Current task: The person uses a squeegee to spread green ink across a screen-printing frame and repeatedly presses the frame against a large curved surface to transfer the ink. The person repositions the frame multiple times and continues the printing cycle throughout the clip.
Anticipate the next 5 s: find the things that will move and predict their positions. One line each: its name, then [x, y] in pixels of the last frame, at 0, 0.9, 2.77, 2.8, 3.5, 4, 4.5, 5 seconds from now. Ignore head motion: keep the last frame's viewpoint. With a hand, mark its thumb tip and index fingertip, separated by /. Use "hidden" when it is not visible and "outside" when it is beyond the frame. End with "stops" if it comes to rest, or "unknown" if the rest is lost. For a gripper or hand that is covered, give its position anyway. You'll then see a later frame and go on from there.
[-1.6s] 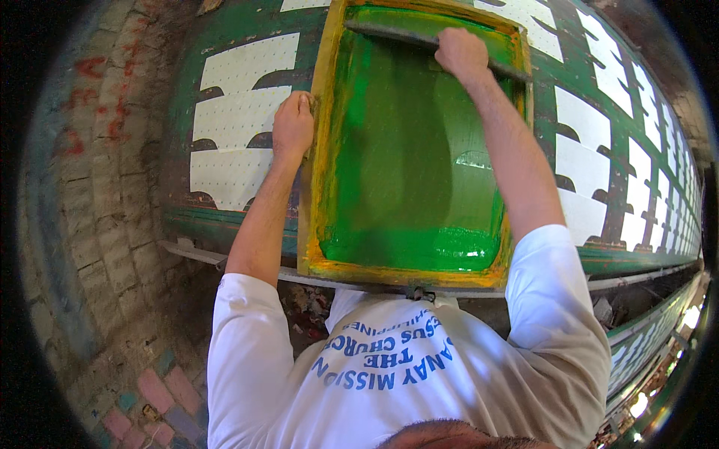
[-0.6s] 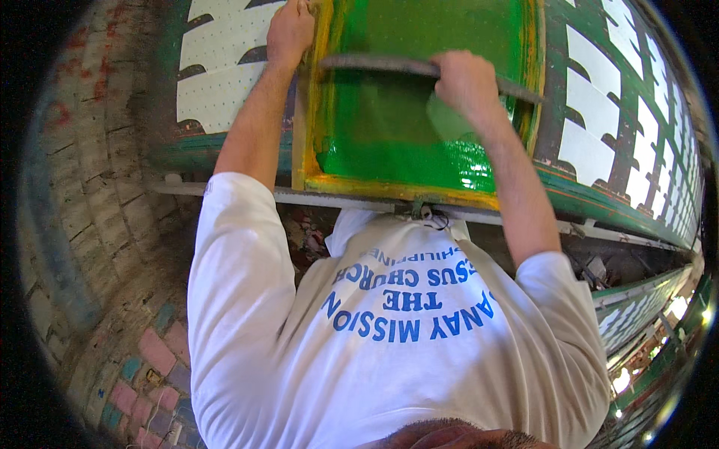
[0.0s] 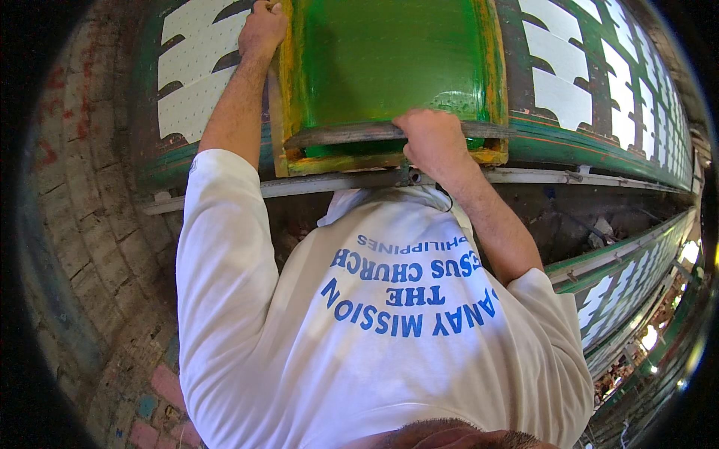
yellow wooden screen-printing frame with green mesh: [389, 51] [394, 32] [533, 76] [534, 75] [545, 67] [543, 69] stops
dark paint-stained flat squeegee: [399, 131] [395, 162] [567, 168] [566, 168] [557, 104] outside outside outside
left hand: [277, 6]/[264, 6] [261, 12]/[250, 17] [479, 19]/[459, 11] [480, 17]/[460, 10] [482, 9]/[471, 10] stops
right hand: [416, 144]/[404, 130] [481, 106]/[492, 96] [581, 180]/[578, 160] [579, 182]/[575, 162] [564, 113]/[558, 96] [542, 1]/outside outside outside

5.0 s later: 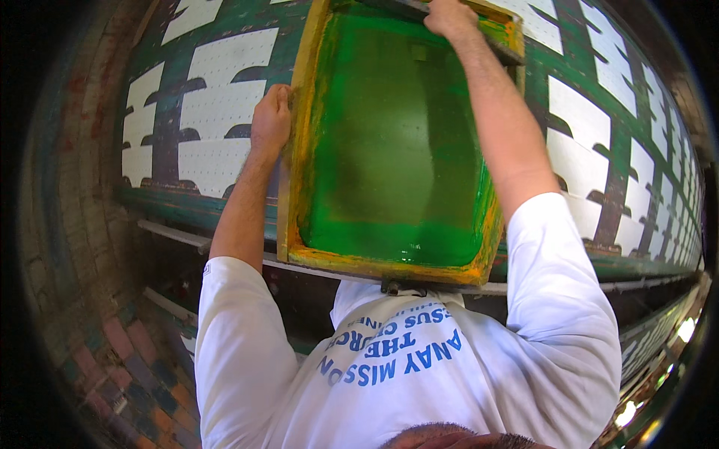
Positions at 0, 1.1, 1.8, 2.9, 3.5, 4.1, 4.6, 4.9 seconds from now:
yellow wooden screen-printing frame with green mesh: [399, 135] [407, 143] [413, 143] [503, 154] [569, 179] [541, 166] [557, 174] [558, 181]
dark paint-stained flat squeegee: [440, 15] [396, 238] [387, 263] [471, 272] [539, 278] [552, 283] [555, 274] [554, 266]
left hand: [284, 88]/[288, 89] [303, 78]/[294, 71] [288, 81]/[277, 78] [372, 67]/[352, 61] [502, 111]/[480, 99] [495, 108]/[471, 96] [508, 112]/[490, 102] [512, 114]/[494, 105]
right hand: [433, 19]/[435, 15] [407, 252]/[395, 232] [481, 235]/[493, 211] [562, 228]/[572, 207] [592, 237]/[604, 220] [555, 297]/[556, 281] [562, 279]/[559, 267] [562, 271]/[559, 257]

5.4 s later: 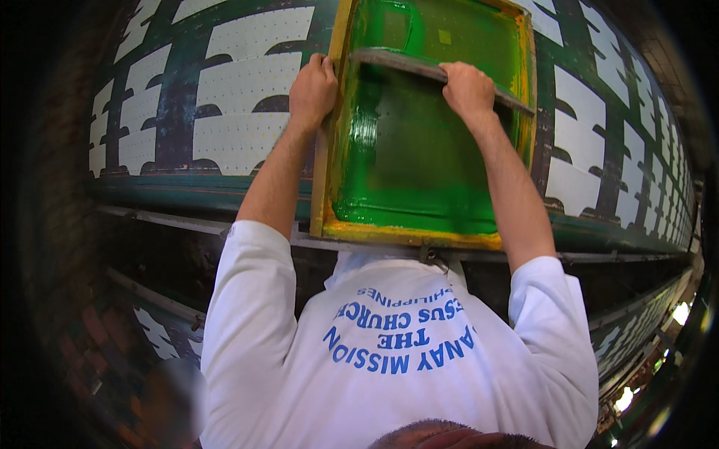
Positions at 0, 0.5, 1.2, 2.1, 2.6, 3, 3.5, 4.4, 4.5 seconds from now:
yellow wooden screen-printing frame with green mesh: [433, 112] [428, 111] [428, 116] [429, 117] [420, 111] [440, 110] [490, 124] [570, 161] [571, 164]
dark paint-stained flat squeegee: [445, 76] outside [436, 102] [422, 229] [419, 235] [418, 235] [470, 239] [551, 245] [552, 245]
left hand: [328, 59]/[323, 60] [322, 65]/[318, 66] [325, 58]/[321, 61] [325, 52]/[315, 53] [319, 56]/[306, 58] [313, 58]/[300, 58] [362, 43]/[343, 39] [518, 95]/[499, 83] [514, 95]/[496, 83]
right hand: [454, 81]/[445, 71] [464, 2]/outside [448, 102]/[437, 97] [432, 248]/[418, 218] [514, 194]/[521, 177] [504, 198]/[516, 178] [548, 199]/[555, 183] [594, 213]/[602, 201] [594, 217]/[604, 204]

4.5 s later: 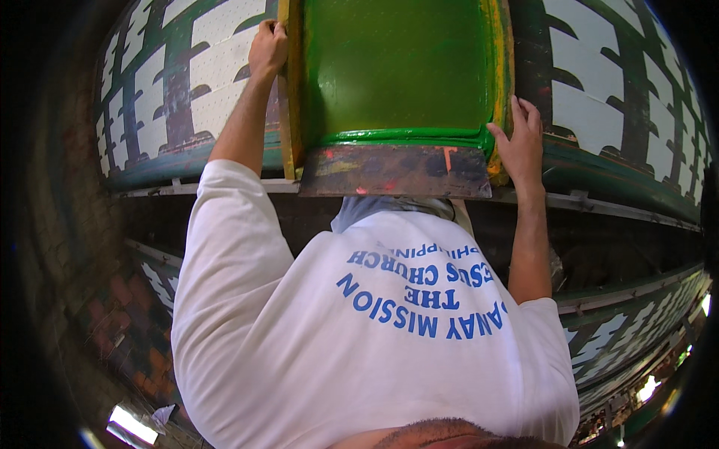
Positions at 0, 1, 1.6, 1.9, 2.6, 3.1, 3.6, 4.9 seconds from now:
yellow wooden screen-printing frame with green mesh: [395, 54] [396, 44] [389, 51] [398, 54] [397, 54] [402, 55] [403, 49] [409, 45]
dark paint-stained flat squeegee: [394, 171] [401, 94] outside outside outside [412, 112] [409, 149] [407, 176]
left hand: [279, 24]/[273, 23] [282, 17]/[292, 16] [273, 26]/[280, 28] [271, 28]/[278, 31] [273, 27]/[279, 28] [283, 17]/[281, 22] [291, 19]/[280, 20] [271, 28]/[264, 29]
right hand: [489, 125]/[509, 102] [415, 102]/[402, 84] outside outside outside [423, 117]/[419, 111] [422, 158]/[416, 147] [503, 124]/[514, 111]

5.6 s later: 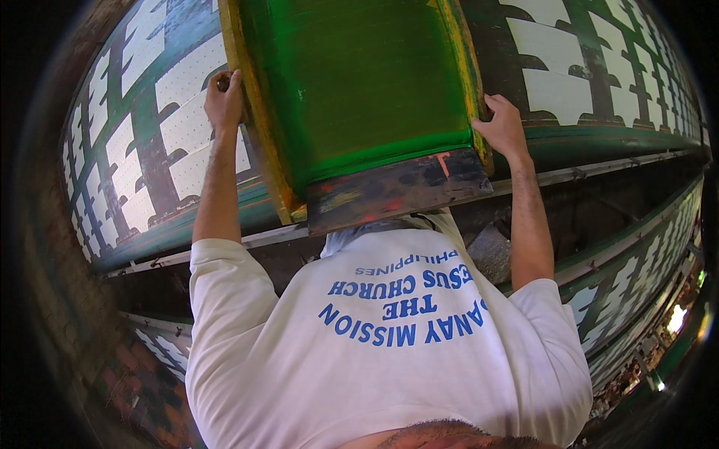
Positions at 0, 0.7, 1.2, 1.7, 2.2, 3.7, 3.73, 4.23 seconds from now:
dark paint-stained flat squeegee: [399, 190] [406, 192] [406, 180] [401, 172] [359, 10] [397, 171] [397, 174] [395, 188]
left hand: [238, 70]/[226, 74] [244, 70]/[237, 73] [250, 64]/[246, 66] [256, 63]/[254, 61] [246, 70]/[250, 75] [250, 65]/[250, 68] [253, 66]/[251, 69] [257, 60]/[245, 65]
right hand: [474, 119]/[484, 98] [450, 164]/[451, 131] [433, 185]/[415, 165] [429, 172]/[411, 154] [379, 9]/[367, 5] [423, 163]/[405, 152] [423, 169]/[404, 157] [415, 195]/[397, 174]

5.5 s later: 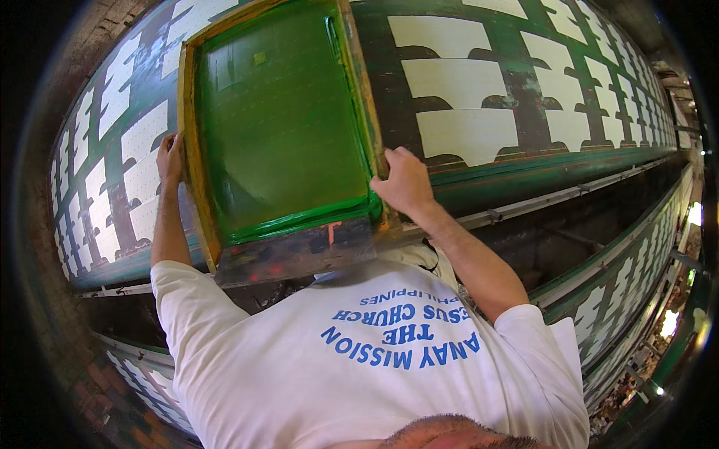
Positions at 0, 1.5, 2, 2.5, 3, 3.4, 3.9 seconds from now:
yellow wooden screen-printing frame with green mesh: [281, 129] [442, 112] [448, 107] stops
dark paint-stained flat squeegee: [297, 251] [478, 207] [479, 195] [464, 134] [429, 14] [430, 16] [438, 11]
left hand: [181, 133]/[177, 134] [344, 72]/[329, 72] [356, 79]/[351, 73] [354, 76]/[351, 73] [344, 81]/[343, 85] stops
right hand: [378, 176]/[390, 165] [490, 217]/[476, 200] [501, 196]/[484, 182] [478, 138]/[465, 122] [434, 16]/[429, 13] [435, 16]/[432, 12] [444, 14]/[443, 12]

